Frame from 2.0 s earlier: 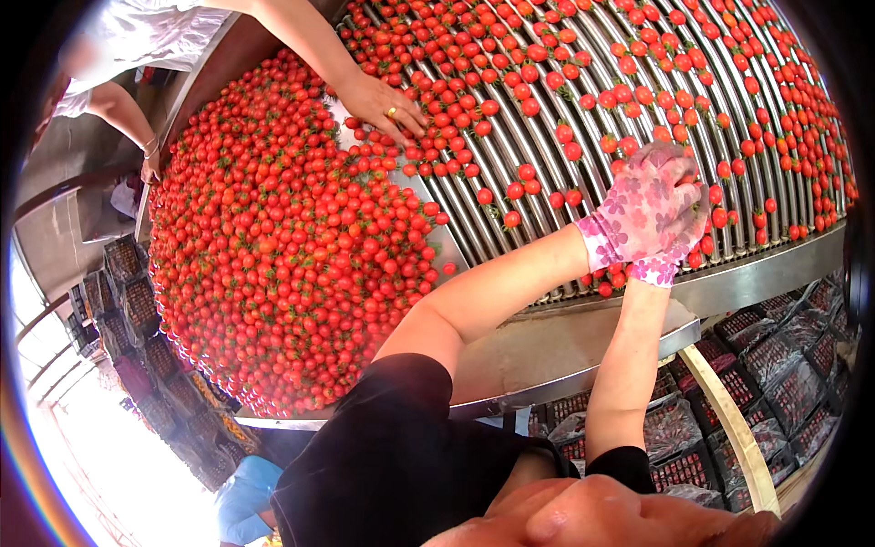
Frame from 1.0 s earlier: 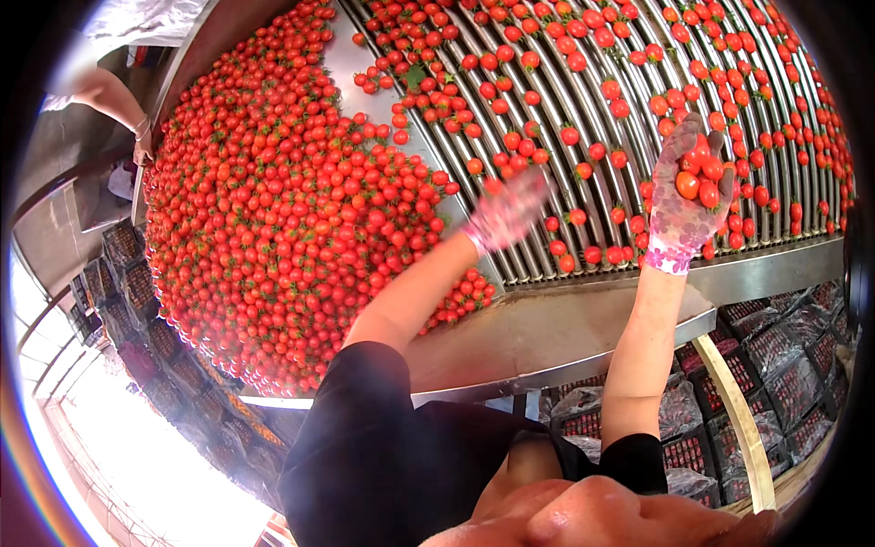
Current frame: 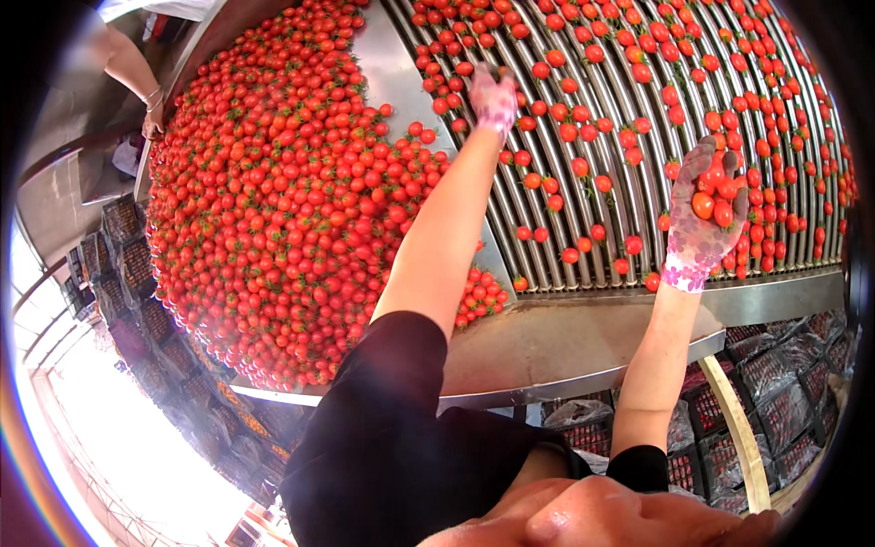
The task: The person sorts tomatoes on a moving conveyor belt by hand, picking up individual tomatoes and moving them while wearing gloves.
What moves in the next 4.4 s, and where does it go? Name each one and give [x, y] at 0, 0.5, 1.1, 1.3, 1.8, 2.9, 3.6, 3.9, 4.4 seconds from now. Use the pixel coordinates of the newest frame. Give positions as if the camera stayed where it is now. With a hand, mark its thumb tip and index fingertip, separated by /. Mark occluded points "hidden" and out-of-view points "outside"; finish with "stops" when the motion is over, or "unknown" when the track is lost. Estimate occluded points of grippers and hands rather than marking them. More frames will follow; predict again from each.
handful of red cherry tomatoes: [715, 191] [714, 191] [699, 187] [693, 186] [610, 234] hidden hidden hidden hidden
left hand: [512, 70]/[496, 69] [486, 84]/[471, 87] [702, 179]/[697, 162] [689, 165]/[684, 163] [596, 215]/[551, 168] [405, 376]/[371, 352] [416, 212]/[418, 172] [481, 98]/[455, 68] [569, 238]/[588, 208]
right hand: [747, 197]/[731, 153] [746, 194]/[729, 151] [736, 189]/[708, 142] [716, 179]/[696, 136] [644, 228]/[621, 178] [688, 371]/[684, 365] [656, 302]/[662, 295] [656, 319]/[666, 304] [659, 324]/[666, 310]

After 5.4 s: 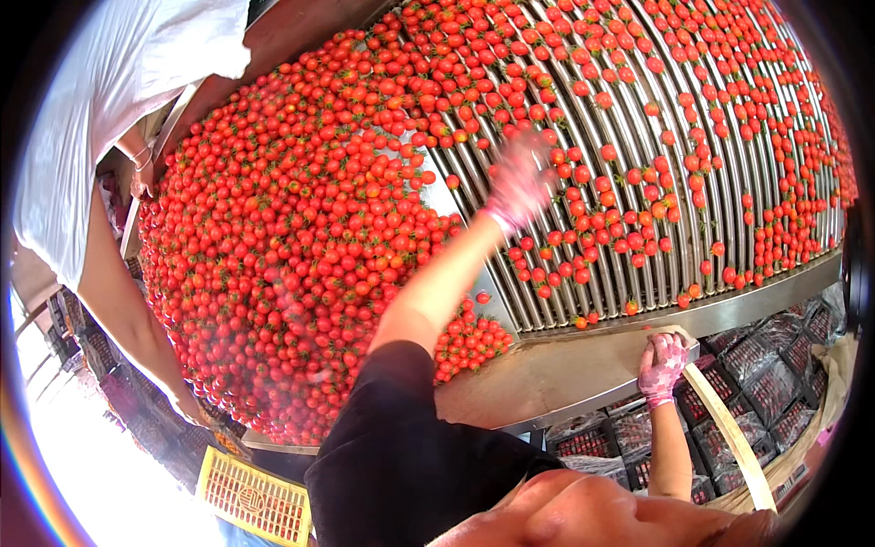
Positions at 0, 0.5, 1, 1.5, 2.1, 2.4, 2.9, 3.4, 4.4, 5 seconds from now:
left hand: [552, 173]/[551, 141] [461, 114]/[444, 97] [560, 204]/[554, 170] [453, 217]/[441, 189] [556, 343]/[563, 313] [484, 302]/[469, 283] [436, 292]/[448, 279] [366, 311]/[365, 305] [372, 317]/[366, 311] [381, 312]/[376, 305]
right hand: [652, 346]/[654, 338] [646, 346]/[647, 338] [640, 341]/[641, 336] [631, 334]/[633, 328] [617, 328]/[619, 322] [592, 306]/[594, 299] [547, 177]/[543, 167] [523, 343]/[510, 330] [484, 220]/[468, 204] [506, 137]/[492, 116]

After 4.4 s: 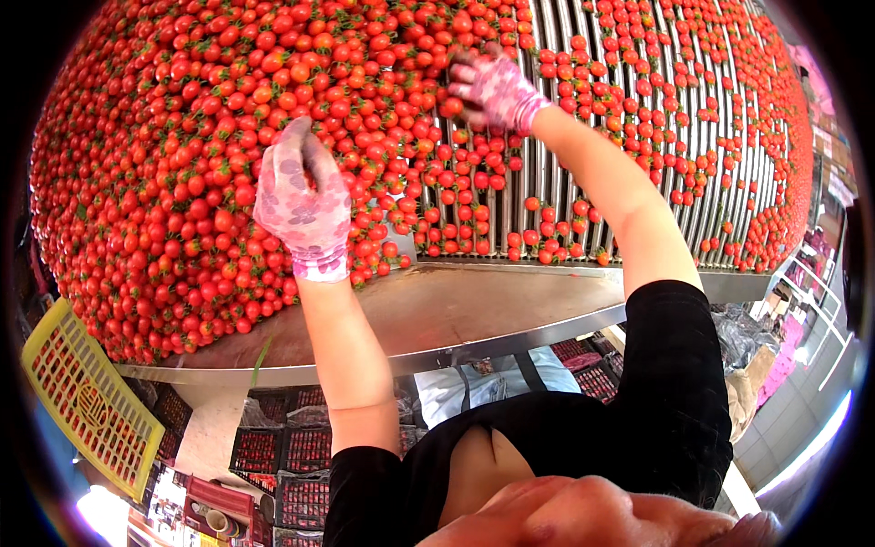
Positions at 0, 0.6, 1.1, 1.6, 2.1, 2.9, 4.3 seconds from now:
left hand: [305, 136]/[305, 116] [322, 135]/[322, 116] [328, 137]/[329, 121] [330, 137]/[330, 116] [337, 132]/[335, 115] [337, 133]/[337, 116] [345, 143]/[348, 125]
right hand: [467, 109]/[456, 84] [538, 37]/[534, 13] [462, 122]/[454, 87] [547, 117]/[545, 101] [443, 125]/[441, 90] [560, 160]/[552, 134] [425, 67]/[428, 32]

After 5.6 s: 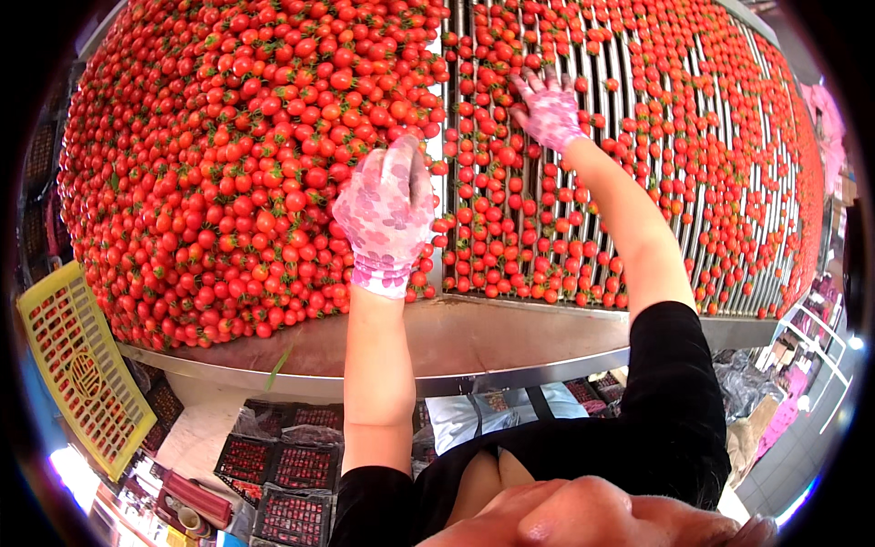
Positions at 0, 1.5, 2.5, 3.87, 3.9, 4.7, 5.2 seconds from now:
left hand: [409, 156]/[411, 139] [413, 152]/[413, 136] [456, 192]/[456, 157] [465, 82]/[450, 51] [462, 68]/[444, 41] [427, 124]/[449, 105] [452, 86]/[451, 72]
right hand: [517, 107]/[517, 78] [523, 298]/[499, 283] [519, 200]/[511, 195] [519, 214]/[524, 197] [518, 215]/[523, 197] [500, 226]/[498, 208] [537, 199]/[532, 172]

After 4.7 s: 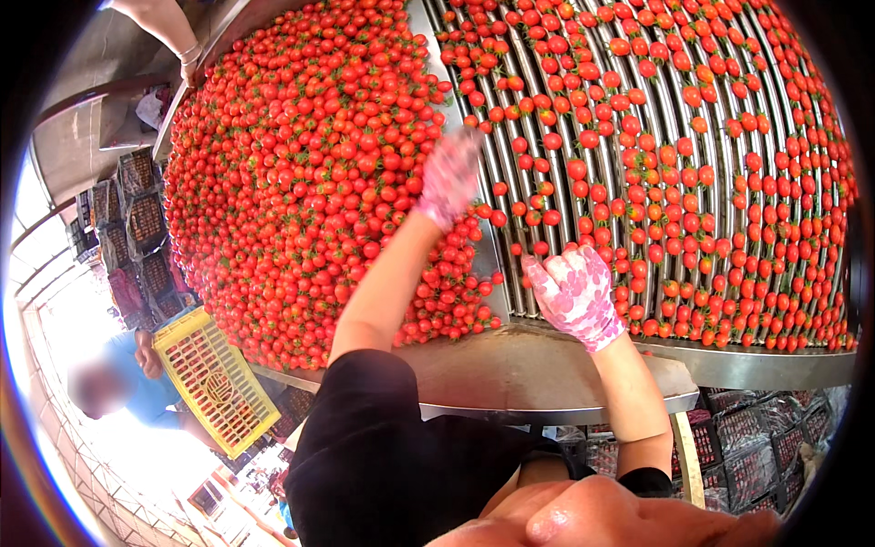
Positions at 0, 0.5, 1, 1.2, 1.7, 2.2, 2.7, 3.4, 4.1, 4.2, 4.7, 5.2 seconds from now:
small bunch of cherry tomatoes: hidden hidden [602, 241] [621, 236] [625, 228] [615, 227] [615, 228] [604, 233] [593, 241] [577, 244] [595, 244] [602, 241]
left hand: [474, 165]/[488, 141] [484, 119]/[480, 103] [403, 134]/[384, 109] [451, 159]/[440, 129] [579, 309]/[593, 281] [481, 207]/[476, 170] [502, 185]/[504, 160] [538, 261]/[533, 250] [574, 127]/[556, 87] [538, 100]/[517, 69] [527, 199]/[512, 167] [555, 230]/[558, 195]
right hand: [540, 275]/[530, 260] [582, 236]/[583, 198] [617, 217]/[601, 195] [640, 210]/[627, 191] [644, 205]/[632, 184] [634, 202]/[620, 184] [634, 209]/[619, 184] [614, 205]/[600, 191] [601, 216]/[586, 199] [584, 217]/[570, 200] [607, 220]/[594, 200] [615, 216]/[601, 196]

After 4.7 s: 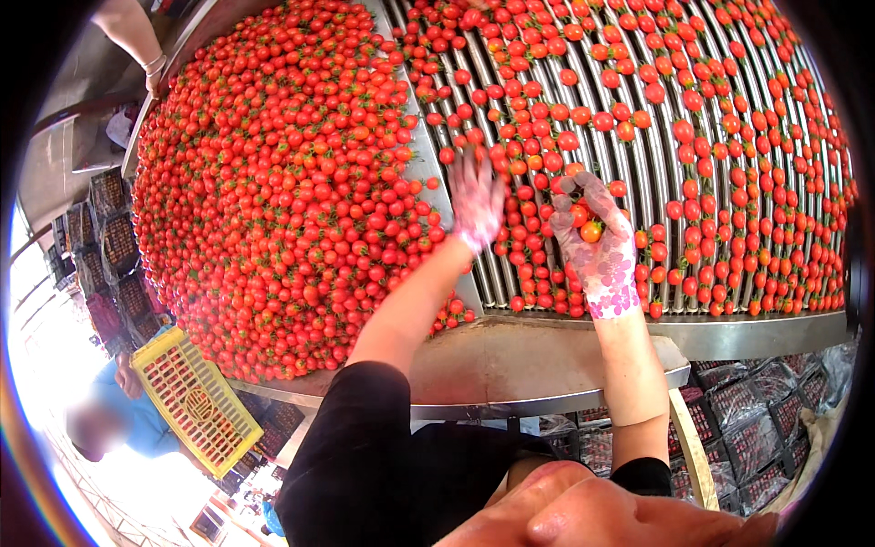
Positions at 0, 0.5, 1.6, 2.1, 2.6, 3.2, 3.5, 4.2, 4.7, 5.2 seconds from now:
small bunch of cherry tomatoes: [585, 223] [592, 220] [616, 202] [501, 255] [489, 309] [551, 306] [575, 222] [579, 205] [615, 205] [596, 215]
left hand: [504, 183]/[487, 150] [537, 213]/[538, 177] [589, 132]/[595, 105] [534, 254]/[560, 241] [568, 287]/[585, 263] [584, 176]/[578, 162] [521, 196]/[520, 180] [446, 62]/[428, 49] [545, 264]/[555, 250] [550, 101]/[540, 58]
right hand: [597, 196]/[581, 176] [605, 191]/[587, 172] [638, 172]/[623, 155] [498, 261]/[480, 255] [480, 336]/[462, 326] [562, 330]/[538, 325] [609, 195]/[580, 204] [635, 194]/[591, 155] [664, 203]/[632, 150] [650, 208]/[606, 153]

